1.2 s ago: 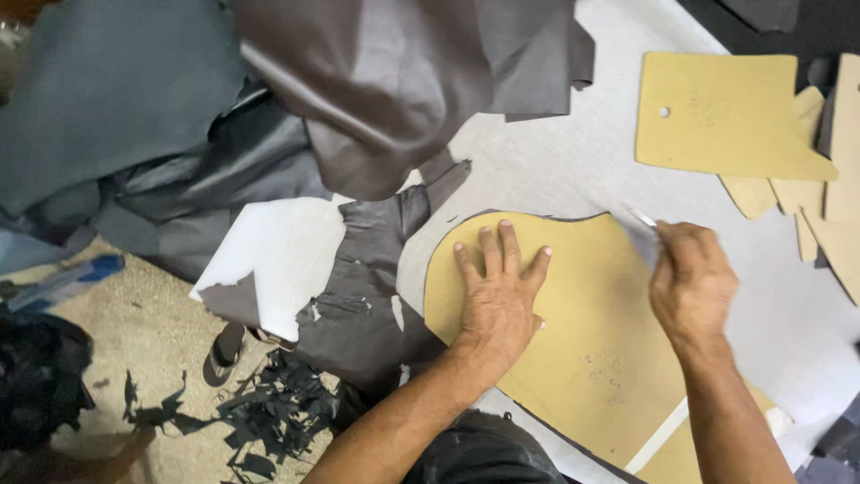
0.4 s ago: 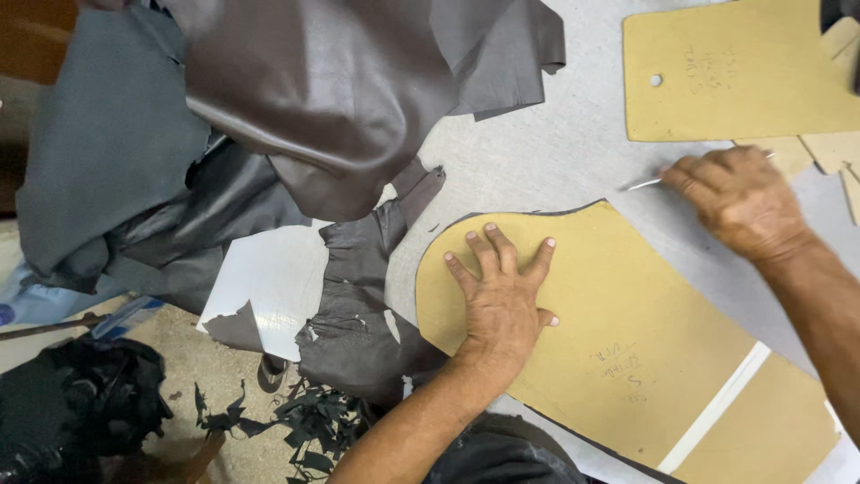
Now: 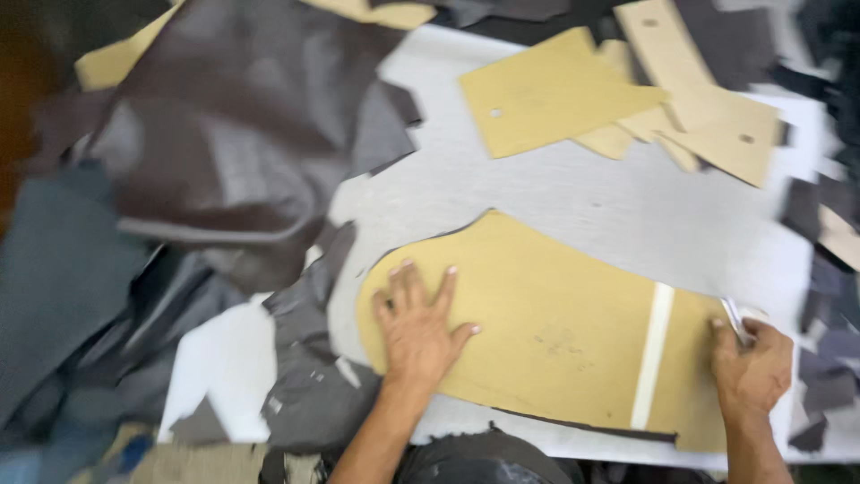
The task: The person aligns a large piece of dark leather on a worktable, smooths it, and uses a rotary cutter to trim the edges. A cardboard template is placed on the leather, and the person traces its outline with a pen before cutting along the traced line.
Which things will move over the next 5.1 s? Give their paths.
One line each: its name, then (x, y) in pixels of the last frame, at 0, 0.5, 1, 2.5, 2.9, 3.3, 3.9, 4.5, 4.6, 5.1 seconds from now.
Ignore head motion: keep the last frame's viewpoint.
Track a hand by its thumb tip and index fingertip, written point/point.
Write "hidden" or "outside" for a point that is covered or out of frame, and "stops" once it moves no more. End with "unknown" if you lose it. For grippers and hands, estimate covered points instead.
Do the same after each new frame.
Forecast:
large yellow cardboard sleeve template: (551, 329) (558, 347) hidden hidden hidden hidden hidden hidden hidden hidden
slim metal cutting knife: (738, 324) hidden hidden hidden hidden hidden hidden hidden hidden (787, 349)
dark brown sleeve-shaped leather piece: (222, 134) (222, 134) (222, 134) (230, 99) (522, 281) (566, 327) (574, 319) (564, 353) (540, 313) (525, 315)
left hand: (480, 326)/(451, 264) (487, 341)/(476, 276) (576, 436)/(595, 420) (263, 124)/(256, 132) (495, 366)/(485, 351) (405, 417)/(422, 386) (449, 391)/(446, 358) (405, 303)/(398, 314) (378, 281)/(369, 290) (373, 278)/(356, 280)
right hand: (705, 321)/(730, 321) outside/(717, 479) outside (614, 432)/(618, 426) (623, 441)/(624, 436) (621, 398)/(622, 374) (634, 368)/(625, 350) (694, 366)/(695, 362) (666, 355)/(689, 340) (638, 377)/(658, 359)

